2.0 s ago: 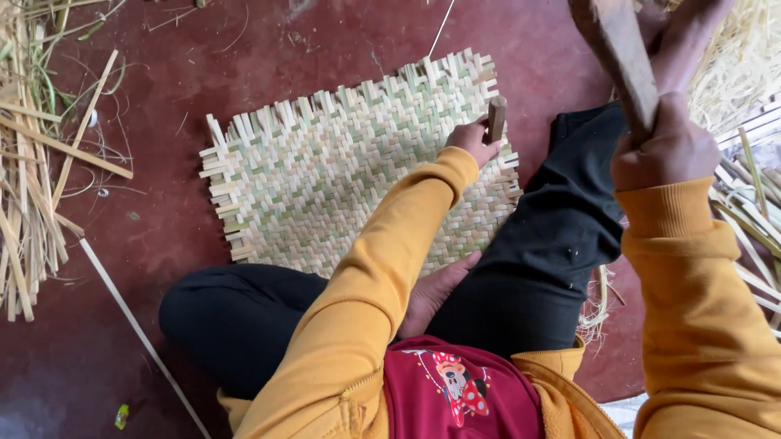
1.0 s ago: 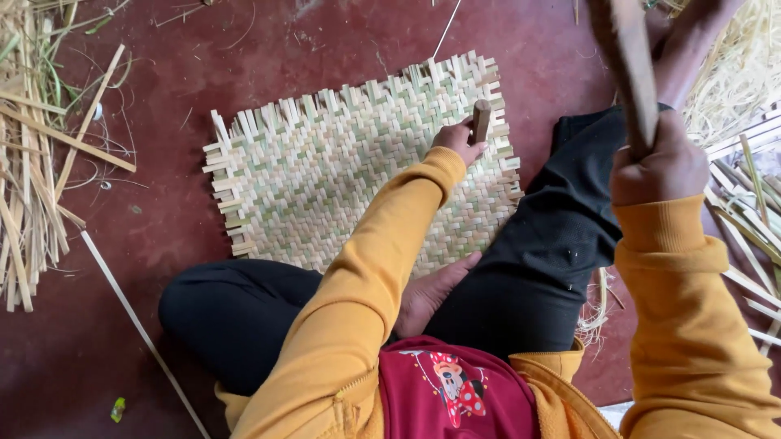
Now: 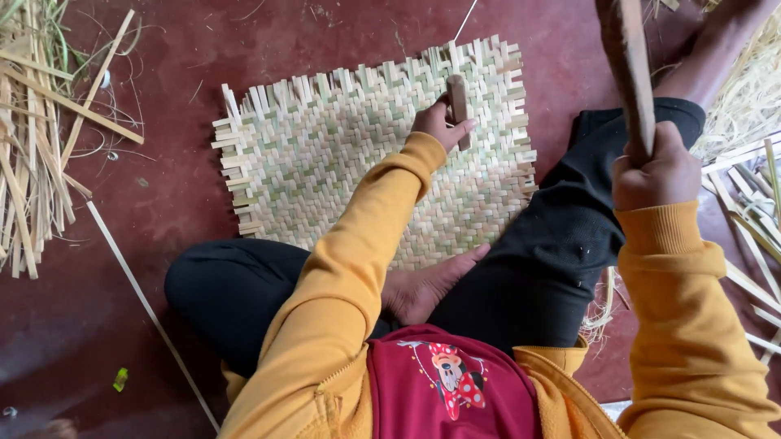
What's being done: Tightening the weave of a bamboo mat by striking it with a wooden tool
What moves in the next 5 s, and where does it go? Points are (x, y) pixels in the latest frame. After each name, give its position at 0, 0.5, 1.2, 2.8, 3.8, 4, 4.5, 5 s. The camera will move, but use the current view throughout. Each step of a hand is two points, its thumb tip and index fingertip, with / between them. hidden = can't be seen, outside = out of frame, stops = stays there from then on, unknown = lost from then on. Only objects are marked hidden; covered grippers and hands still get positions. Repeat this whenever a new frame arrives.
long flat wooden mallet: (630, 63) (741, 78) (533, 82) (591, 54) (429, 110) (430, 116) (515, 33) (415, 64)
short wooden peg: (459, 107) (471, 121) (456, 116) (431, 124) (399, 125) (402, 125) (382, 119) (364, 112)
left hand: (470, 123)/(457, 107) (476, 135)/(469, 116) (465, 130)/(457, 116) (431, 143)/(427, 125) (411, 140)/(398, 127) (412, 141)/(401, 132) (389, 138)/(376, 129) (377, 134)/(365, 125)
right hand: (636, 158)/(640, 153) (694, 119)/(727, 129) (586, 159)/(593, 153) (574, 117)/(575, 116) (499, 146)/(504, 139) (492, 164)/(496, 155) (486, 119)/(495, 109) (470, 144)/(474, 136)

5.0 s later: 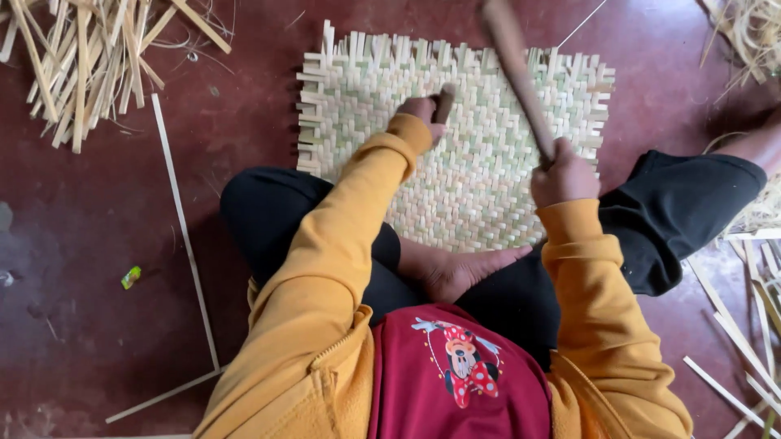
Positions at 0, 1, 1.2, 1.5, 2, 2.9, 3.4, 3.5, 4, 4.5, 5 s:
long flat wooden mallet: (519, 76) (540, 70) (588, 54) (473, 93) (471, 99) (417, 107) (501, 57) (530, 54) (401, 111) (457, 68) (373, 101)
short wooden peg: (443, 106) (403, 112) (415, 116) (418, 114) (383, 107) (389, 117) (375, 114) (375, 115) (370, 119) (348, 112) (348, 115)
left hand: (448, 132)/(438, 119) (412, 133)/(399, 107) (417, 137)/(410, 113) (415, 132)/(413, 120) (387, 132)/(384, 108) (386, 138)/(386, 107) (379, 134)/(367, 120) (379, 135)/(371, 113) (376, 133)/(371, 112) (360, 134)/(344, 113) (360, 133)/(346, 110)
right hand: (546, 170)/(551, 164) (528, 169)/(537, 160) (542, 139)/(558, 135) (518, 148)/(518, 140) (499, 180)/(500, 170) (478, 151)/(481, 152) (497, 134)/(500, 122) (504, 124)/(513, 110) (466, 146)/(474, 145) (472, 142)/(474, 130) (436, 145)/(441, 136)

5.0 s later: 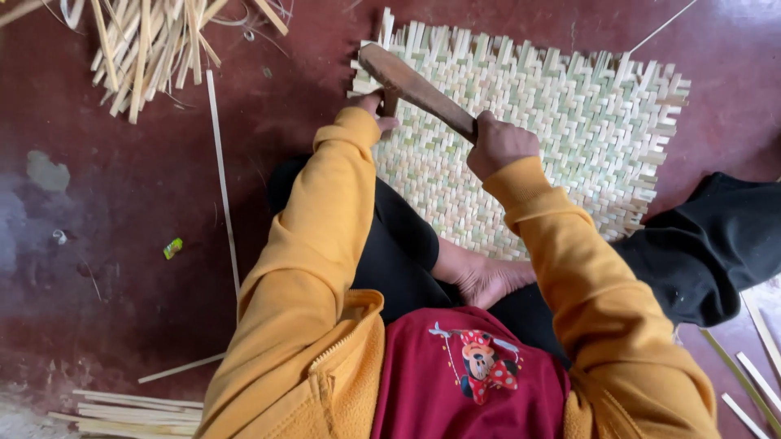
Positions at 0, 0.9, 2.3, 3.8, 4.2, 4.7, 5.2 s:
long flat wooden mallet: (420, 91) (528, 44) (425, 178) (488, 184) (488, 183) (519, 32) (444, 36)
short wooden peg: (389, 104) (393, 95) (338, 47) (400, 99) (401, 96) (409, 91) (406, 88)
left hand: (399, 123)/(387, 97) (398, 120)/(389, 94) (305, 59)/(306, 50) (405, 116)/(406, 99) (418, 116)/(400, 106) (405, 115)/(405, 96) (402, 118)/(407, 96)
right hand: (479, 144)/(484, 135) (505, 97)/(518, 77) (451, 219)/(464, 208) (493, 235)/(506, 228) (489, 234)/(503, 228) (498, 116)/(509, 103) (489, 112)/(494, 105)

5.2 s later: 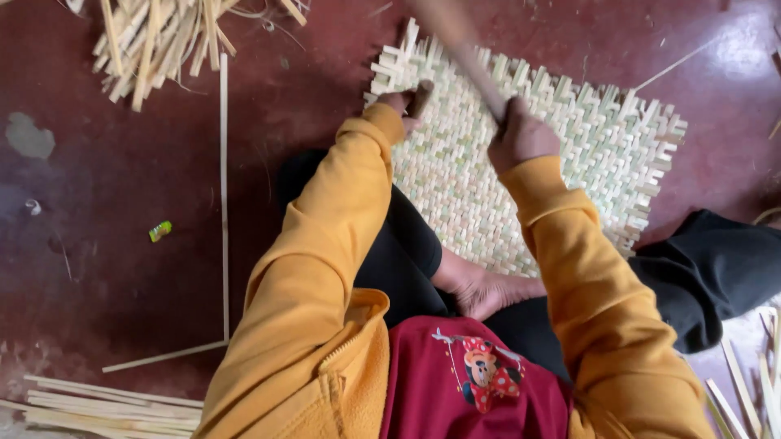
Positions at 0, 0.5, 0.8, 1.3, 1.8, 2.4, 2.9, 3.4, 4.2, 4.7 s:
long flat wooden mallet: (466, 55) (509, 52) (518, 47) (415, 88) (499, 50) (425, 85) (509, 72) (596, 67) (549, 98) (635, 96)
short wooden peg: (419, 100) (386, 83) (394, 97) (389, 100) (410, 109) (415, 113) (418, 101) (443, 113) (451, 111) (466, 124)
left hand: (411, 128)/(418, 108) (388, 104)/(385, 97) (391, 111)/(388, 104) (387, 102)/(388, 94) (408, 129)/(403, 116) (409, 131)/(415, 115) (428, 126)/(422, 113) (439, 136)/(439, 118) (454, 137)/(449, 121) (461, 145)/(462, 128)
right hand: (501, 131)/(506, 126) (519, 136)/(523, 118) (505, 115)/(511, 95) (475, 142)/(476, 136) (503, 122)/(503, 103) (481, 137)/(483, 127) (509, 154)/(512, 140) (552, 130)/(569, 110) (529, 184)/(535, 173) (573, 150)/(584, 137)

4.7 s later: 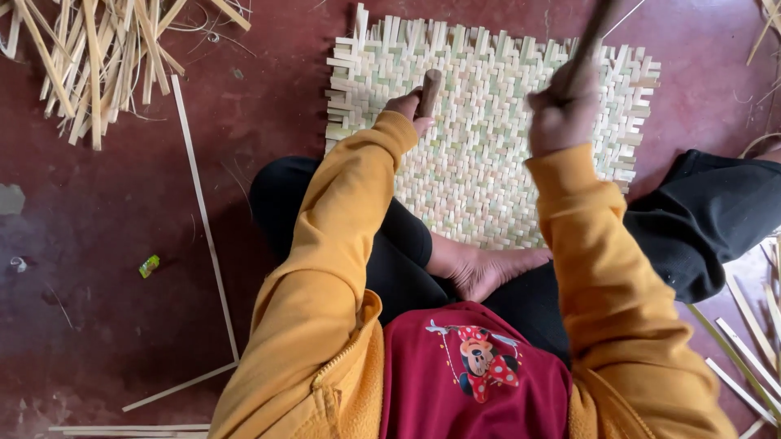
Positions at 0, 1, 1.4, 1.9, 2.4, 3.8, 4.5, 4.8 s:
long flat wooden mallet: (591, 37) (595, 34) (481, 82) (575, 71) (730, 46) (538, 97) (696, 57) outside
short wooden peg: (428, 94) (445, 93) (445, 90) (467, 94) (476, 100) (490, 107) (498, 106) (503, 110)
left hand: (427, 117)/(425, 99) (450, 106)/(442, 86) (452, 111)/(444, 91) (474, 107)/(466, 93) (476, 116)/(473, 100) (494, 126)/(487, 110) (502, 122)/(494, 106) (501, 129)/(498, 116)
right hand: (536, 107)/(544, 91) (562, 126)/(576, 110) (545, 136)/(556, 115) (540, 173)/(550, 161) (610, 137)/(624, 126) (596, 159)/(602, 152) (641, 175)/(658, 164) (722, 138)/(737, 137)

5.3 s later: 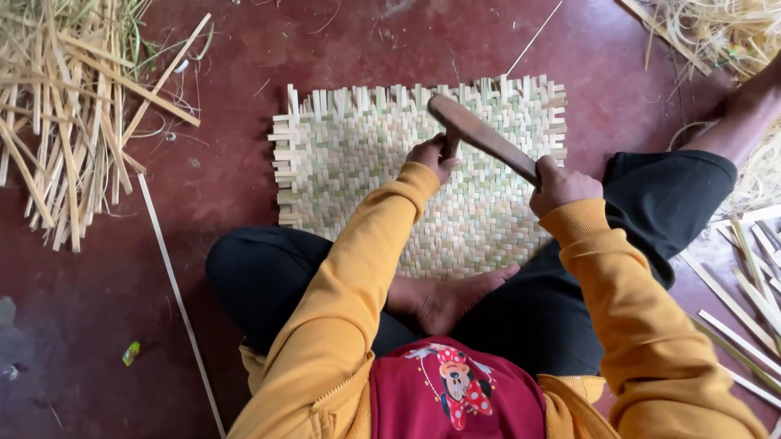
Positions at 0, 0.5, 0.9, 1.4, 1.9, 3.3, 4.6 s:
long flat wooden mallet: (486, 139) (520, 164) (458, 197) (571, 120) (609, 92) (694, 106) (522, 120)
short wooden peg: (449, 145) (338, 142) (345, 144) (451, 146) (454, 145) (461, 148) (474, 148)
left hand: (457, 161)/(449, 149) (334, 131)/(329, 142) (348, 136)/(336, 139) (463, 155)/(446, 144) (460, 161)/(453, 142) (467, 161)/(457, 153) (483, 165)/(474, 149)
right hand: (540, 186)/(546, 179) (518, 208)/(530, 215) (493, 228)/(503, 226) (550, 179)/(565, 164) (588, 135)/(632, 107) (627, 145)/(712, 131) (565, 179)/(570, 141)

